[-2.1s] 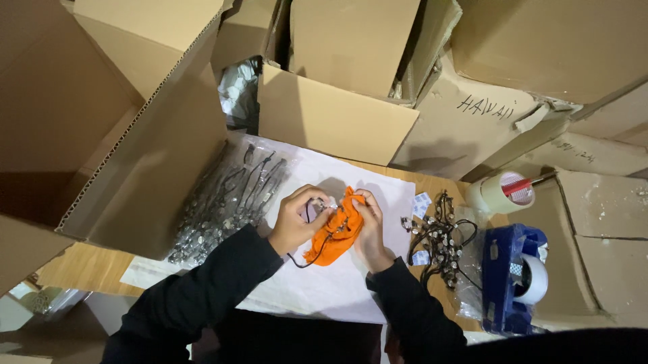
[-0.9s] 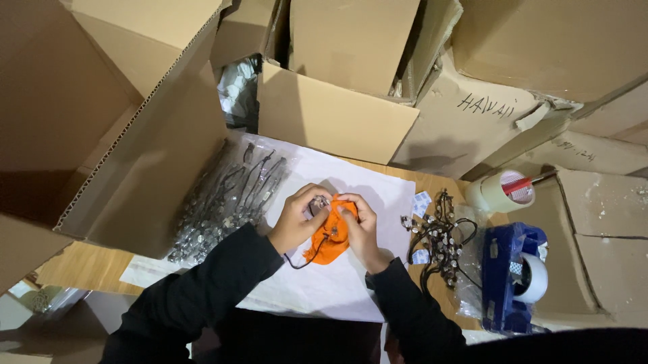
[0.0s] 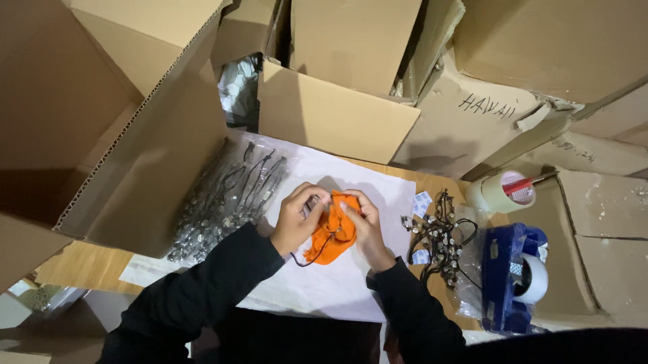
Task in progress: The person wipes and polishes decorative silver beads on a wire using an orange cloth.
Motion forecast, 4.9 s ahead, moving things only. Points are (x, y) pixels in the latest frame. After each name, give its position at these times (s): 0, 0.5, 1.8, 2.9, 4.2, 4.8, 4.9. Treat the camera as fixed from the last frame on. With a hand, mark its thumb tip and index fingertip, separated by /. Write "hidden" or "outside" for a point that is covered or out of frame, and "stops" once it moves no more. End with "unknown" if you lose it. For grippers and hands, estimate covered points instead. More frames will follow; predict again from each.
orange cloth: (333, 231) (333, 233) (324, 233) (310, 232) (272, 259) (262, 271) (270, 269)
black cord with silver beads: (319, 207) (321, 205) (307, 197) (288, 204) (236, 241) (223, 252) (225, 253)
left hand: (324, 196)/(328, 196) (327, 196)/(328, 194) (299, 185)/(302, 185) (282, 181)/(283, 173) (214, 240)/(213, 245) (202, 245)/(187, 264) (202, 247)/(188, 266)
right hand: (341, 202)/(339, 192) (343, 207)/(356, 199) (328, 215)/(329, 204) (313, 236)/(318, 221) (270, 250)/(270, 242) (257, 266)/(256, 256) (262, 257)/(264, 251)

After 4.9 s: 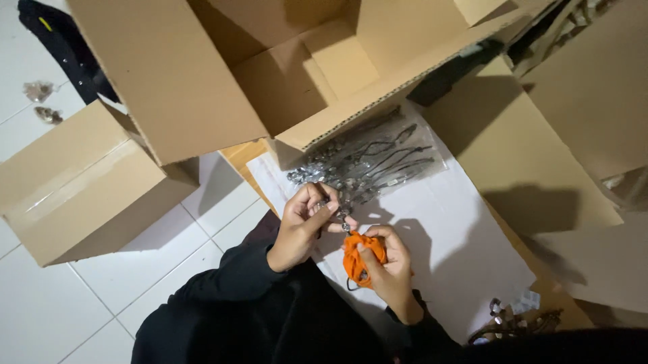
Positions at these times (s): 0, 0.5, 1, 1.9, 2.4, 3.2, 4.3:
orange cloth: (362, 258) (359, 257) (392, 264) (416, 268) (421, 273) (420, 279) (424, 280)
black cord with silver beads: (342, 219) (329, 214) (359, 222) (384, 232) (395, 241) (415, 249) (425, 254)
left hand: (336, 205)/(313, 210) (318, 194)/(300, 203) (351, 203)/(332, 208) (366, 207)/(352, 212) (392, 222)/(376, 225) (419, 244)/(403, 243) (432, 253)/(429, 260)
right hand: (364, 243)/(368, 238) (353, 252)/(360, 243) (388, 256)/(395, 250) (431, 256)/(421, 246) (432, 272)/(425, 262) (436, 277)/(447, 272) (442, 260)/(443, 249)

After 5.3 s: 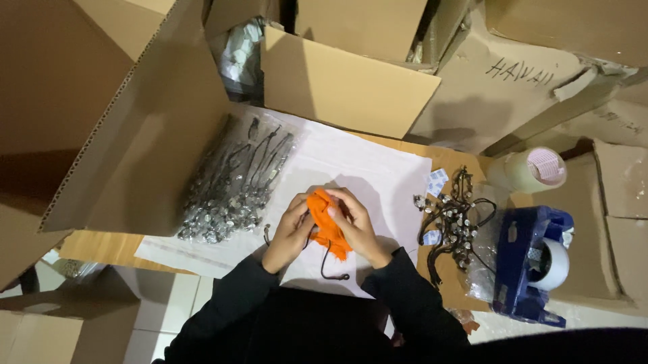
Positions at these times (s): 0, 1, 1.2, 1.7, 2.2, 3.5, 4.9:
orange cloth: (327, 220) (348, 214) (337, 220) (337, 224) (340, 220) (322, 225) (332, 229)
black cord with silver beads: (307, 218) (322, 208) (313, 207) (315, 213) (309, 207) (291, 205) (301, 210)
left hand: (317, 207)/(327, 204) (307, 205)/(317, 214) (300, 201)/(310, 210) (318, 207)/(313, 219) (310, 205)/(296, 217) (293, 202)/(284, 210) (319, 222)/(305, 210)
right hand: (328, 208)/(324, 190) (367, 182)/(365, 180) (338, 201)/(339, 195) (336, 200)/(342, 199) (348, 187)/(345, 190) (320, 215)/(317, 207) (335, 208)/(329, 200)

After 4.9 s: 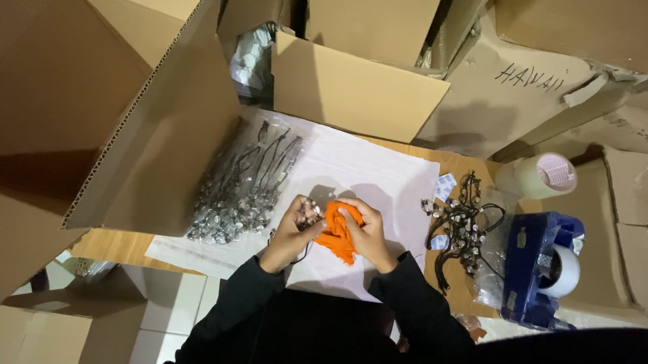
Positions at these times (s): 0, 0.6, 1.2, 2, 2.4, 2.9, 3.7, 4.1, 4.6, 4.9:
orange cloth: (339, 231) (349, 221) (348, 224) (365, 220) (382, 210) (358, 213) (368, 213) (386, 208) (338, 211) (341, 210)
black cord with silver beads: (309, 211) (304, 211) (309, 211) (301, 209) (306, 210) (306, 211) (281, 221) (276, 210) (303, 210) (301, 209)
left hand: (326, 223)/(312, 211) (321, 211)/(312, 213) (319, 216)/(309, 213) (310, 206)/(300, 208) (318, 210)/(309, 212) (323, 222)/(303, 211) (305, 211)/(281, 218) (296, 200)/(273, 205) (313, 216)/(308, 210) (315, 211)/(311, 204)
right hand: (343, 209)/(337, 202) (362, 197)/(359, 190) (335, 212)/(332, 206) (391, 187)/(393, 187) (407, 202)/(405, 203) (328, 224)/(329, 209) (373, 209)/(371, 229) (435, 201)/(413, 199) (323, 224)/(324, 197) (323, 222)/(322, 201)

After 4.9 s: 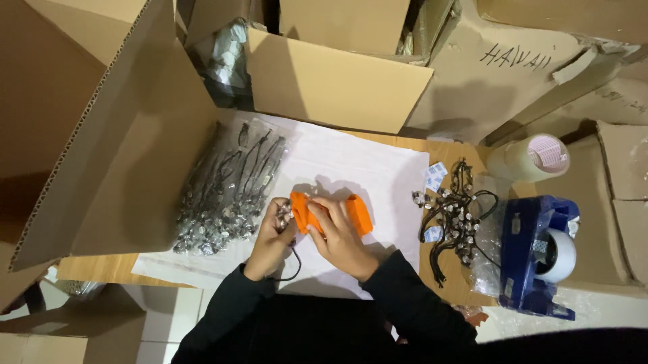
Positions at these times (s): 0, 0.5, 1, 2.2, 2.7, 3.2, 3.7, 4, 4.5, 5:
orange cloth: (326, 212) (334, 208) (335, 191) (363, 205) (335, 218) (322, 209) (339, 202) (320, 210) (326, 205) (307, 216)
black cord with silver beads: (285, 214) (293, 218) (255, 221) (279, 223) (283, 225) (299, 234) (301, 219) (300, 236) (294, 227) (298, 228)
left hand: (299, 215)/(294, 208) (301, 218)/(294, 219) (265, 214)/(253, 218) (292, 220)/(283, 220) (291, 220)/(286, 228) (299, 221)/(304, 206) (291, 212)/(308, 195) (294, 216)/(303, 215) (282, 212)/(307, 196) (287, 219)/(303, 205)
right hand: (309, 226)/(305, 204) (321, 218)/(320, 206) (337, 197)/(341, 194) (375, 197)/(367, 190) (311, 230)/(318, 224) (318, 214)/(310, 193) (346, 198)/(345, 172) (311, 219)/(304, 201) (327, 197)/(319, 177) (315, 225)/(306, 204)

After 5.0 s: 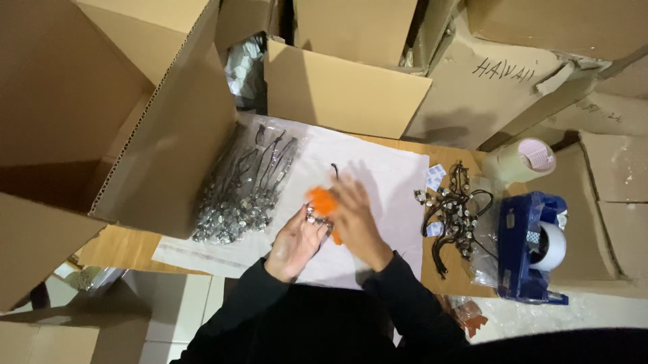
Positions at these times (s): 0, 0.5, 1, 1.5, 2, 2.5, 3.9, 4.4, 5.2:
orange cloth: (324, 205) (362, 202) (337, 227) (357, 218) (342, 210) (358, 218) (347, 256) (337, 235) (346, 239)
black cord with silver beads: (316, 217) (324, 216) (315, 217) (325, 221) (332, 224) (331, 229) (324, 233) (323, 230) (322, 227)
left hand: (306, 208)/(320, 196) (306, 205)/(329, 192) (304, 198)/(319, 181) (315, 207)/(328, 190) (315, 196)/(332, 203) (314, 211)/(334, 194) (312, 209)/(327, 197) (326, 222)/(335, 203) (307, 215)/(323, 197)
right hand: (331, 215)/(324, 194) (370, 199)/(361, 179) (332, 232)/(326, 213) (363, 216)/(360, 195) (348, 221)/(353, 197) (372, 211)/(363, 187) (340, 248)/(334, 239) (345, 236)/(340, 217) (337, 236)/(335, 220)

